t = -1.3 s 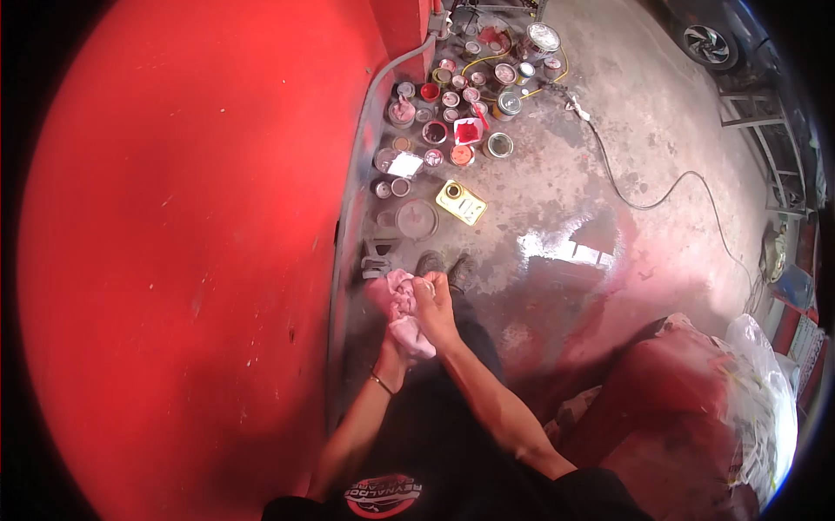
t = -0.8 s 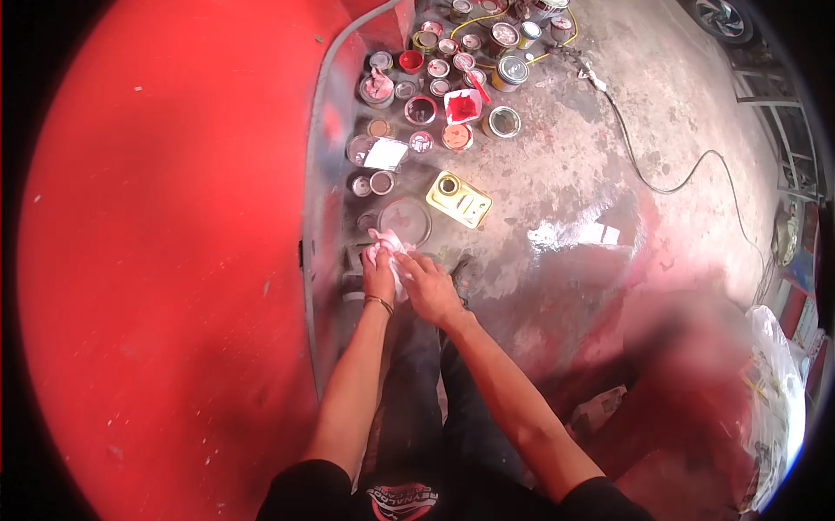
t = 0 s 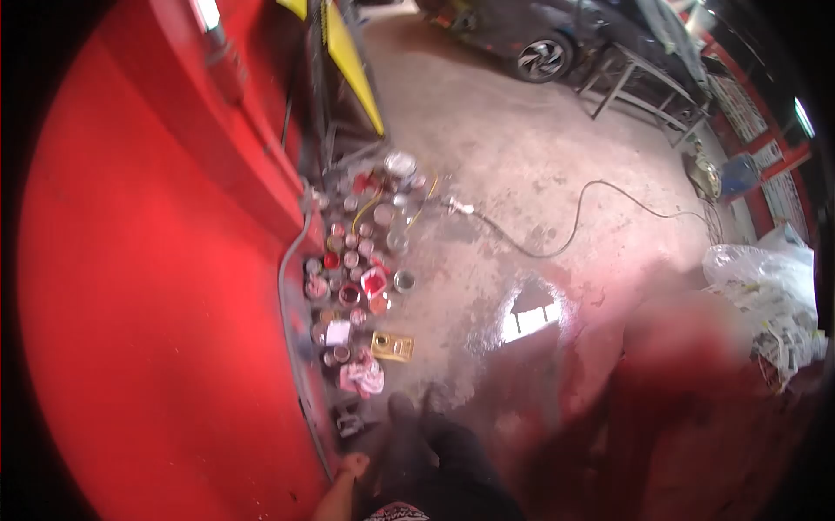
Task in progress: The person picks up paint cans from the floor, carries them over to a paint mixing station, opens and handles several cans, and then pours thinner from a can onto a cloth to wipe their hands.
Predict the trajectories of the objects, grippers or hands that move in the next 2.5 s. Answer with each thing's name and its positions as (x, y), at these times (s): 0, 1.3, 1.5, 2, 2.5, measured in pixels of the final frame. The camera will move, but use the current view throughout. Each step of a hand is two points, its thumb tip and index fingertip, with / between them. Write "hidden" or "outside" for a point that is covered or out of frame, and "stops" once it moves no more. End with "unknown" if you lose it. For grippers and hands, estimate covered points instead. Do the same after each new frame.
left hand: (370, 457)/(368, 457) (401, 349)/(380, 360) (421, 272)/(400, 288) (523, 166)/(503, 172) (588, 121)/(575, 122)
right hand: outside (620, 296)/(613, 299) (635, 264)/(629, 268) (648, 192)/(643, 195) (662, 145)/(658, 145)

